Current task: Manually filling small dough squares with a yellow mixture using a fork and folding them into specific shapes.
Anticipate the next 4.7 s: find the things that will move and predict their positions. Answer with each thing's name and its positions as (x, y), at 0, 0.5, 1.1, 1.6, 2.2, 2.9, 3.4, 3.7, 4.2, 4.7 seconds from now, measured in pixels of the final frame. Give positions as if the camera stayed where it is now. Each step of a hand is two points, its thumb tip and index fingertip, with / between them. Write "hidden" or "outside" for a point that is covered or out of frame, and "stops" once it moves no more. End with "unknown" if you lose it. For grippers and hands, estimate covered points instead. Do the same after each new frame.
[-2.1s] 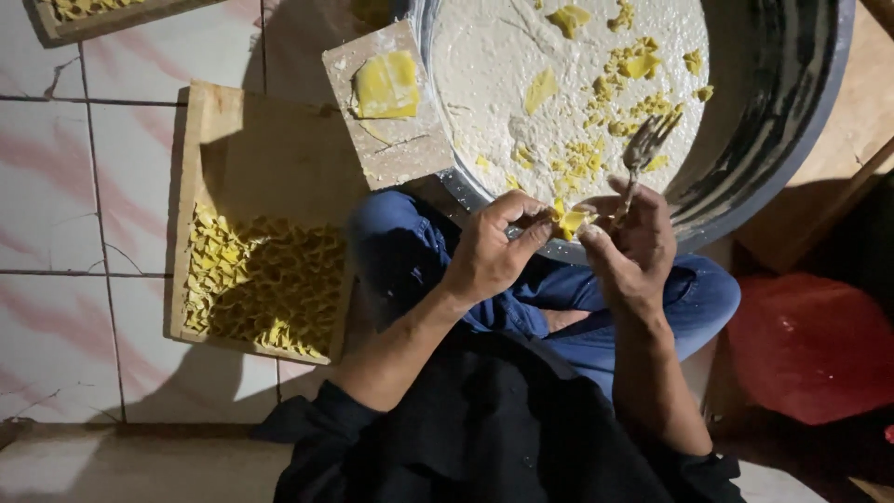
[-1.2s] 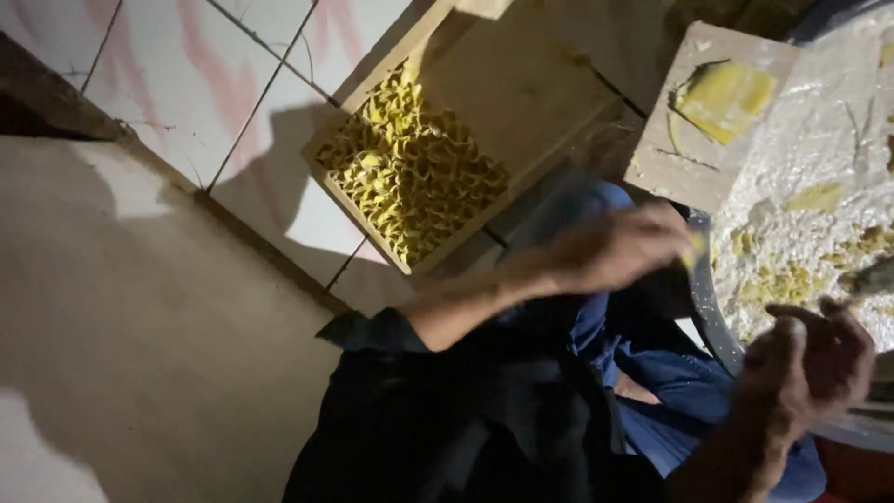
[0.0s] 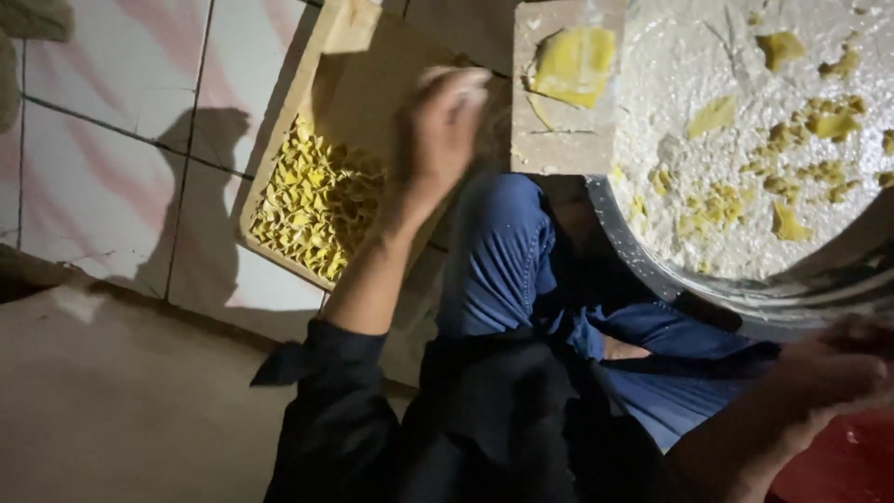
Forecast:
metal fork: hidden hidden (825, 236) (704, 263) (711, 273) (717, 242) (733, 268) (778, 266) (786, 268) (732, 273)
yellow dough square: (574, 64) (577, 75) (557, 48) (695, 145) (659, 156) (722, 194) (727, 211) (720, 233) (708, 228) (686, 223)
left hand: (473, 95)/(475, 75) (554, 84)/(563, 84) (537, 33)/(542, 27) (684, 126)/(659, 154) (647, 130)/(648, 130) (688, 163)/(702, 165) (703, 179)/(716, 192) (715, 199)/(706, 219) (698, 199)/(706, 211) (688, 190)/(681, 190)
right hand: (875, 340)/(854, 349) (830, 311)/(816, 301) (807, 283)/(815, 261) (747, 278)/(712, 261) (740, 285)/(720, 284) (705, 287)/(729, 262) (754, 309)/(747, 287) (820, 305)/(815, 299) (819, 310)/(817, 299) (771, 313)/(765, 300)

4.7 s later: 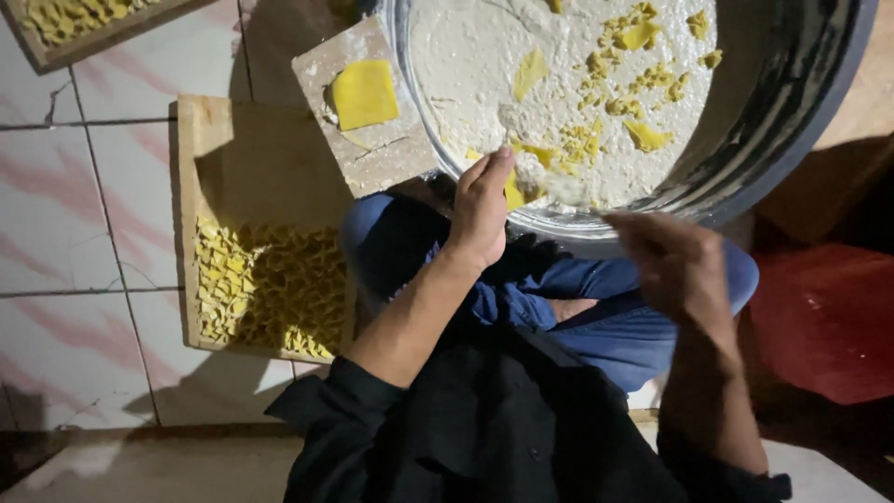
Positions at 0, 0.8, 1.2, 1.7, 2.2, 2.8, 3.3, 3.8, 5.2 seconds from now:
metal fork: (580, 204) (592, 204) (601, 211) (633, 194) (657, 197) (675, 207) (669, 209) (642, 155) (581, 173)
yellow dough square: (524, 176) (521, 157) (527, 166) (520, 166) (565, 216) (597, 217) (587, 227) (567, 216) (439, 218)
left hand: (508, 148)/(515, 147) (493, 141)/(507, 152) (498, 147)/(516, 150) (492, 139)/(514, 146) (564, 186)/(573, 193) (568, 228)/(572, 205) (573, 227)/(573, 224) (547, 224)/(546, 217) (425, 214)/(424, 209)
right hand: (625, 227)/(615, 217) (628, 238)/(616, 223) (637, 239)/(626, 227) (651, 228)/(646, 224) (582, 225)/(612, 232) (610, 223)/(632, 223) (590, 232)/(640, 214) (585, 222)/(629, 165) (552, 205)/(564, 161)

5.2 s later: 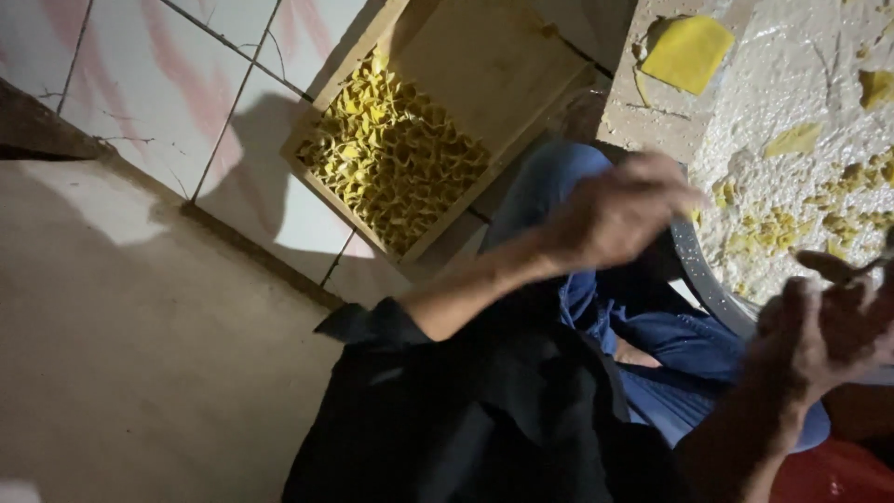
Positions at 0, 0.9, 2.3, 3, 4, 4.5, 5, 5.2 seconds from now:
metal fork: (869, 265) (881, 258) (859, 189) outside (759, 297) (814, 285) (803, 279) (799, 285)
yellow dough square with floured side: (687, 54) (687, 54) (795, 195) (816, 268) (767, 197) (766, 202) (817, 207) (805, 216)
left hand: (671, 200)/(696, 198) (494, 150)/(488, 142) (791, 198)/(787, 169) (790, 261)/(810, 249) (789, 165)/(781, 183) (765, 173)/(764, 187) (809, 181)/(805, 184) (802, 184)/(796, 187)
right hand: (802, 273)/(856, 245) (814, 283)/(856, 271) (770, 222)/(787, 222) (848, 254)/(863, 255) (783, 319)/(764, 321) (822, 336)/(826, 306) (796, 322)/(803, 301) (810, 326)/(808, 306)

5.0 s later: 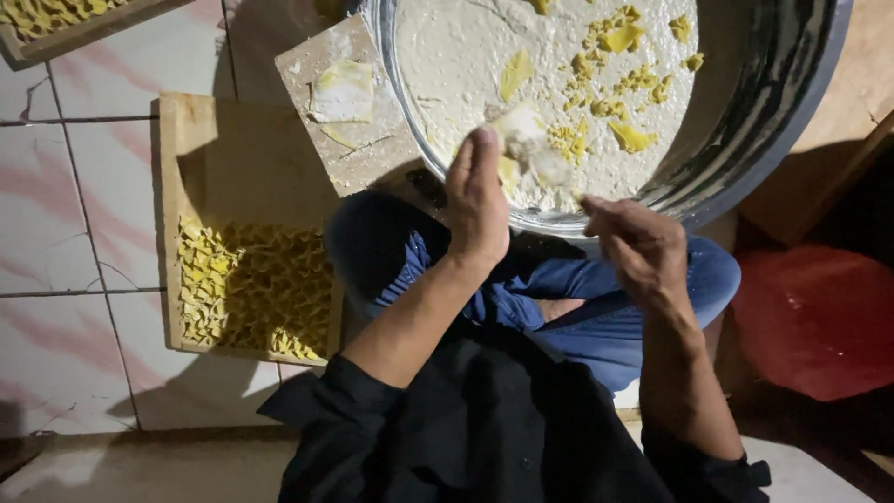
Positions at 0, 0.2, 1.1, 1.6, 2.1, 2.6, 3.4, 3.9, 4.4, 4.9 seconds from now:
metal fork: (570, 190) (564, 200) (582, 195) (574, 206) (548, 182) (561, 185) (572, 196) (578, 206) (581, 210) (606, 196)
yellow dough square with floured side: (518, 140) (519, 150) (490, 153) (486, 148) (503, 166) (516, 180) (517, 193) (521, 215) (520, 225) (521, 191)
left hand: (485, 132)/(499, 127) (484, 137)/(499, 132) (464, 136)/(474, 133) (457, 130)/(468, 135) (468, 143)/(488, 143) (499, 143)/(515, 178) (496, 155)/(524, 157) (525, 182)/(536, 182) (531, 193)/(481, 209) (500, 157)/(514, 171)
right hand: (590, 227)/(583, 206) (593, 227)/(585, 210) (631, 202)/(606, 204) (605, 212)/(604, 220) (580, 223)/(582, 208) (606, 206)/(594, 200) (609, 218)/(607, 207) (637, 217)/(613, 209) (650, 206)/(616, 212) (652, 218)/(638, 211)

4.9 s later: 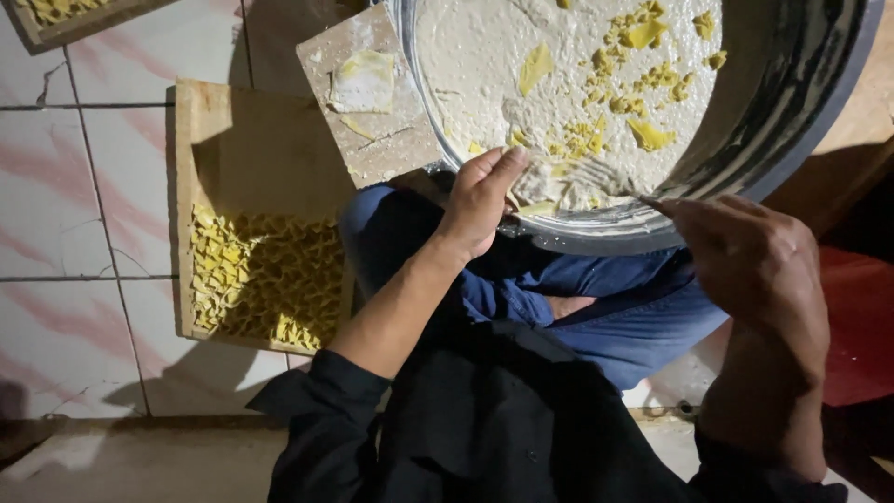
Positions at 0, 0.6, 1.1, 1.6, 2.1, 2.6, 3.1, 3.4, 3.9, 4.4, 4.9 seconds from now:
metal fork: (629, 193) (641, 181) (630, 170) (669, 174) (653, 198) (665, 185) (647, 148) (632, 147) (607, 142) (627, 152) (609, 140)
yellow dough square with floured side: (541, 186) (521, 164) (566, 197) (598, 193) (595, 205) (581, 205) (582, 208) (577, 219) (175, 195) hidden hidden
left hand: (521, 151)/(534, 165) (491, 136)/(501, 147) (551, 169)/(551, 178) (583, 207)/(584, 180) (585, 210)/(582, 199) (578, 208)/(571, 202) (578, 211)/(595, 184) (563, 213)/(584, 215) (179, 197)/(174, 191) (224, 200)/(229, 197) (217, 179)/(205, 166)
right hand: (676, 216)/(662, 209) (670, 221)/(672, 215) (588, 204)/(604, 201) (610, 202)/(630, 180) (595, 213)/(620, 203) (589, 207)/(627, 176) (595, 208)/(638, 163) (594, 208)/(634, 166) (599, 189)/(611, 168) (619, 189)/(614, 191) (598, 190)/(609, 176)

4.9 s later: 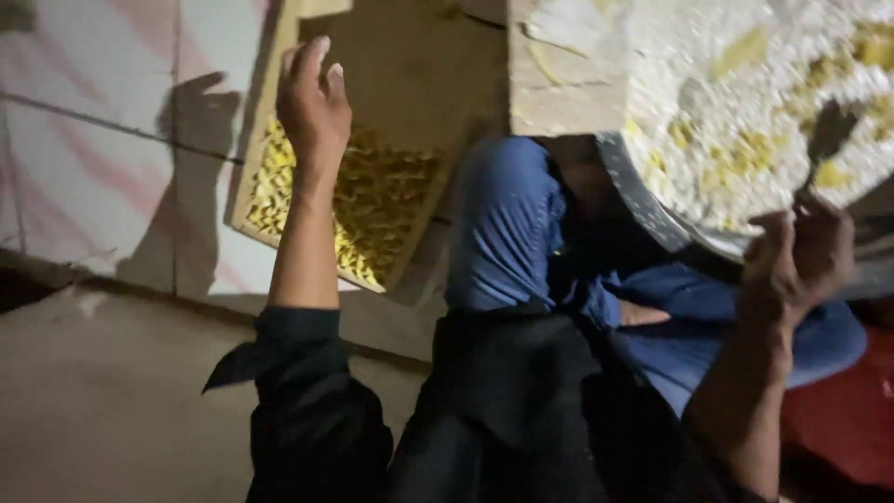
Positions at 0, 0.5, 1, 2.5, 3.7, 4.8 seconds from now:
metal fork: (817, 161) (829, 168) (819, 173) (789, 158) (834, 91) (762, 239)
flour-dusted dough square: (570, 17) (570, 17) (570, 17) outside (749, 146) (808, 122)
left hand: (336, 65)/(329, 45) (574, 250)/(570, 271) (577, 253)/(573, 268) outside (758, 132)/(762, 100) (800, 116)/(774, 109)
right hand: (772, 212)/(796, 201) (786, 220)/(808, 214) (781, 226)/(804, 215) (762, 212)/(781, 197) (746, 155)/(757, 145) (831, 249)/(793, 249)

